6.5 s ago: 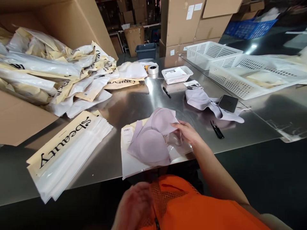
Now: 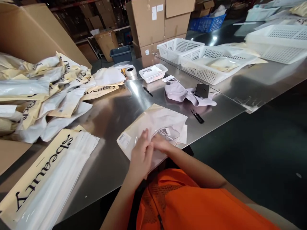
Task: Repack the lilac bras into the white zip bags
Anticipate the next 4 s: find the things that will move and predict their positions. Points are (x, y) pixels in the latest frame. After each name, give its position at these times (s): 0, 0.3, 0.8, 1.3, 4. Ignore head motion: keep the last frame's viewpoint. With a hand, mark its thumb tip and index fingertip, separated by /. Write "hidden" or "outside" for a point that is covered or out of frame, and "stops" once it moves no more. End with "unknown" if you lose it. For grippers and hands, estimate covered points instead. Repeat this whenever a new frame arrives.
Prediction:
white zip bag with cream header: (150, 128) (146, 132) (144, 130) (139, 133) (139, 155)
left hand: (152, 144)/(153, 149) (139, 137)/(134, 147) (148, 141)/(143, 149) (131, 170)/(142, 182) (131, 167)/(126, 171)

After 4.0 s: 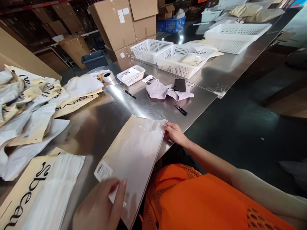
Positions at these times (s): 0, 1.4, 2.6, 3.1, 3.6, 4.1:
white zip bag with cream header: (132, 163) (142, 153) (139, 144) (178, 24) (174, 31) (174, 31)
left hand: (124, 180)/(120, 186) (173, 125)/(168, 123) (157, 149)/(159, 152) unknown
right hand: (162, 127)/(166, 133) (168, 126)/(171, 124) (152, 142)/(153, 146) (196, 27)/(186, 23) (138, 98)/(137, 95) (57, 163)/(47, 158)

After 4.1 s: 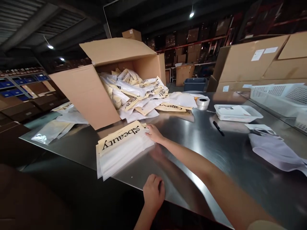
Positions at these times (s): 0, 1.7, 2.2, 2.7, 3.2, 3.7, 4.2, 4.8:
white zip bag with cream header: hidden hidden hidden hidden (153, 114) (184, 146) (187, 167) (193, 173)
white zip bag with beauty logo: hidden (160, 110) (196, 120) (203, 112) (195, 114) stops
white zip bag with barcode label: hidden (149, 127) (167, 133) (180, 131) (175, 130) stops
left hand: (158, 180)/(160, 179) (134, 153)/(129, 144) (134, 153)/(128, 144) (134, 153)/(128, 144) (136, 152)/(128, 143) (137, 156)/(132, 149) (184, 218)/(181, 225) (214, 207)/(213, 227)
right hand: (146, 133)/(145, 127) (172, 118)/(167, 119) (180, 145)/(177, 126) (186, 117)/(184, 115) (158, 109)/(161, 112) (192, 116)/(193, 118) (248, 194)/(257, 212) (254, 211)/(259, 229)

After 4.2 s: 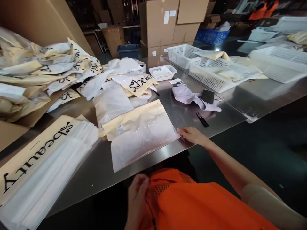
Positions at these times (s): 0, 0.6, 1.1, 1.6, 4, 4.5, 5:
white zip bag with cream header: (141, 134) (144, 139) (144, 145) (152, 139) (175, 136) (153, 140) (138, 146)
left hand: (147, 178)/(147, 182) (163, 152)/(165, 165) (139, 177)/(136, 181) (154, 152)/(151, 156) (145, 130)/(144, 140) (160, 145)/(163, 151) (169, 175)/(171, 164)
right hand: (178, 128)/(183, 135) (182, 137)/(185, 145) (181, 137)/(185, 133) (188, 144)/(193, 146) unknown

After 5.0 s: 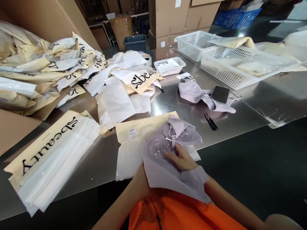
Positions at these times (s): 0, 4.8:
lilac bra: (173, 160) (142, 134)
left hand: (164, 179)/(167, 168) (59, 147)/(57, 152)
right hand: (166, 148)/(167, 145) (185, 92)/(186, 92)

